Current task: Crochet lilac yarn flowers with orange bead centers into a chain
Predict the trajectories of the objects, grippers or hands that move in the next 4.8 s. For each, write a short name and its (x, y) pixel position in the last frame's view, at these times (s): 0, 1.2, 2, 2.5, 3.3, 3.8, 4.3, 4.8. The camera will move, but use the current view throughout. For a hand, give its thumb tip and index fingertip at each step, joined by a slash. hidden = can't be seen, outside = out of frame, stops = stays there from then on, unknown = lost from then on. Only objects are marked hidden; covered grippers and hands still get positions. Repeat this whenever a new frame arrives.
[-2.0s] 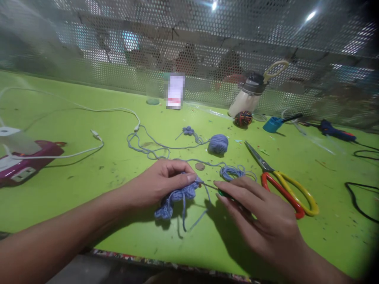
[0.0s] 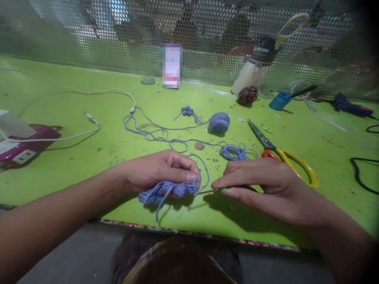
lilac crochet flower chain with orange bead: (169, 190) (173, 175) (182, 189) (180, 185) (177, 185) (176, 188) (175, 186) (180, 190)
green-handled crochet hook: (221, 189) (221, 161) (222, 168) (227, 154) (232, 173) (229, 184) (228, 171) (222, 182)
left hand: (204, 181)/(197, 188) (195, 163)/(192, 155) (204, 180)/(200, 175) (203, 176)/(198, 170) (201, 174)/(198, 170) (203, 178)/(198, 174) (201, 177)/(197, 173) (203, 184)/(199, 174)
right hand: (226, 190)/(213, 192) (224, 165)/(215, 161) (209, 169)/(212, 178) (214, 162)/(215, 167) (219, 177)/(207, 167) (215, 182)/(204, 182) (214, 178)/(208, 173) (219, 181)/(205, 178)

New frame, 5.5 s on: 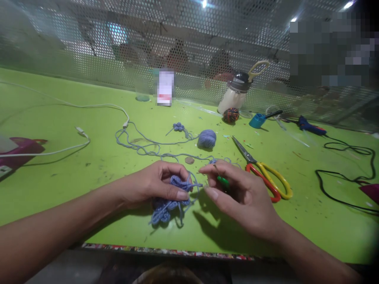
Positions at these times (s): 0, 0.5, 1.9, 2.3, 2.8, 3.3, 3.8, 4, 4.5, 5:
lilac crochet flower chain with orange bead: (169, 204) (170, 204) (166, 189) (169, 185) (171, 181) (171, 185) (177, 187) (176, 190) (175, 177) (164, 169)
green-handled crochet hook: (221, 180) (223, 179) (297, 135) (322, 130) (191, 182) (190, 192) (207, 158) (202, 157) (247, 147) (354, 137)
left hand: (191, 198)/(189, 188) (192, 196)/(187, 189) (187, 177)/(184, 170) (174, 168)/(187, 166) (176, 149)/(185, 152) (179, 153)/(187, 162) (181, 151)/(194, 160) (185, 169)/(196, 163) (173, 165)/(177, 160) (169, 168)/(184, 152)
right hand: (207, 188)/(202, 179) (204, 186)/(209, 194) (263, 135)/(262, 140) (269, 131)/(273, 145) (171, 188)/(181, 197) (175, 196)/(182, 206) (197, 166)/(185, 150) (191, 164)/(186, 163) (221, 163)/(228, 167) (294, 141)/(277, 145)

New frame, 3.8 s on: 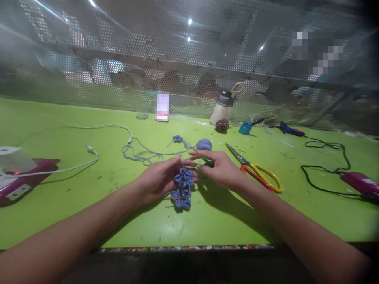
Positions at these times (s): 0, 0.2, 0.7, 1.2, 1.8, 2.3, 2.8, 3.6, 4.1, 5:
lilac crochet flower chain with orange bead: (184, 188) (183, 191) (180, 181) (171, 175) (158, 188) (152, 191) (153, 197) stops
green-handled crochet hook: (207, 161) (202, 161) (234, 146) (293, 131) (228, 160) (231, 159) (232, 166) (231, 166) (222, 178) (224, 146)
single lilac crochet flower: (177, 139) (177, 139) (177, 139) (177, 139) (177, 139) (177, 139) (177, 139) (179, 140) (173, 127) (190, 140)
left hand: (184, 157)/(196, 163) (189, 171)/(197, 166) (177, 171)/(181, 166) (175, 173)/(186, 158) (166, 200)/(167, 163) (149, 205)/(149, 187) (140, 172)/(138, 179) (178, 137)/(176, 134) (178, 128)/(176, 122) (191, 142)/(186, 139)
right hand: (199, 169)/(187, 157) (193, 168)/(188, 168) (217, 160)/(224, 164) (260, 137)/(254, 142) (217, 167)/(218, 171) (219, 166)/(220, 169) (223, 172)/(222, 173) (221, 169)/(217, 173) (215, 180)/(209, 186) (204, 150)/(207, 156)

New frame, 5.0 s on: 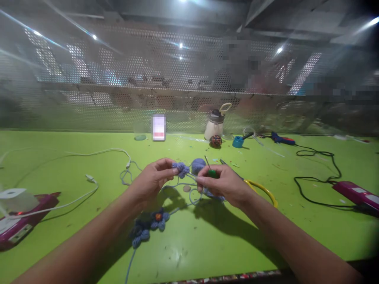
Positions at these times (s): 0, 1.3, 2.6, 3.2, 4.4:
green-handled crochet hook: (212, 173) (224, 166) (205, 181) (201, 189) (208, 181)
single lilac crochet flower: (181, 170) (175, 176) (187, 188) (189, 188) (186, 190)
left hand: (182, 172)/(178, 168) (175, 179)/(177, 163) (189, 183)/(198, 181) (188, 185)/(196, 178) (188, 187)/(192, 184)
right hand: (194, 179)/(198, 183) (208, 168)/(207, 167) (188, 185)/(193, 189) (191, 193)/(191, 198) (194, 191)/(197, 194)

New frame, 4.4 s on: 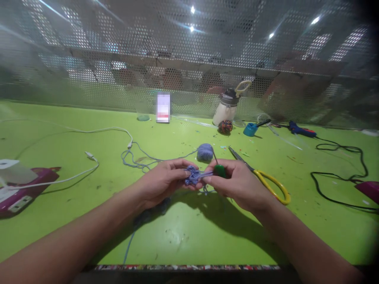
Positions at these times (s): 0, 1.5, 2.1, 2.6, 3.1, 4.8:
green-handled crochet hook: (219, 169) (208, 172) (207, 179) (212, 176) (241, 173) (233, 179)
single lilac crochet flower: (192, 176) (186, 164) (183, 161) (181, 166) (180, 166) (176, 165)
scissors with red and yellow handles: (255, 173) (255, 173) (255, 173) (255, 173) (255, 173) (261, 201)
left hand: (195, 173)/(199, 170) (185, 159)/(181, 160) (182, 156)/(179, 155) (186, 165)/(188, 157) (183, 170)/(188, 156) (178, 159)/(186, 161)
right hand: (201, 178)/(204, 181) (187, 177)/(196, 176) (187, 182)/(196, 186) (196, 181)/(203, 189) (237, 177)/(232, 178) (259, 212)/(242, 188)

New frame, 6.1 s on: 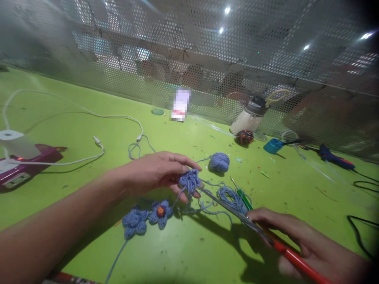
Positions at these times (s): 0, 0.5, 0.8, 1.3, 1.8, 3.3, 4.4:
single lilac crochet flower: (190, 181) (190, 183) (191, 184) (189, 181) (187, 176) (192, 176) (202, 184)
scissors with red and yellow handles: (268, 237) (267, 241) (268, 241) (264, 246) (259, 242) (287, 211) (295, 213)
left hand: (192, 170)/(204, 172) (191, 175)/(207, 177) (190, 177)/(206, 178) (187, 187)/(205, 177) (187, 179)/(201, 171) (194, 181)/(206, 169) (202, 188)/(208, 176)
right hand: (273, 260)/(250, 218) (273, 268)/(247, 221) (275, 267)/(247, 223) (266, 267)/(241, 227) (255, 260)/(238, 222) (286, 218)/(283, 201) (220, 199)/(215, 209)

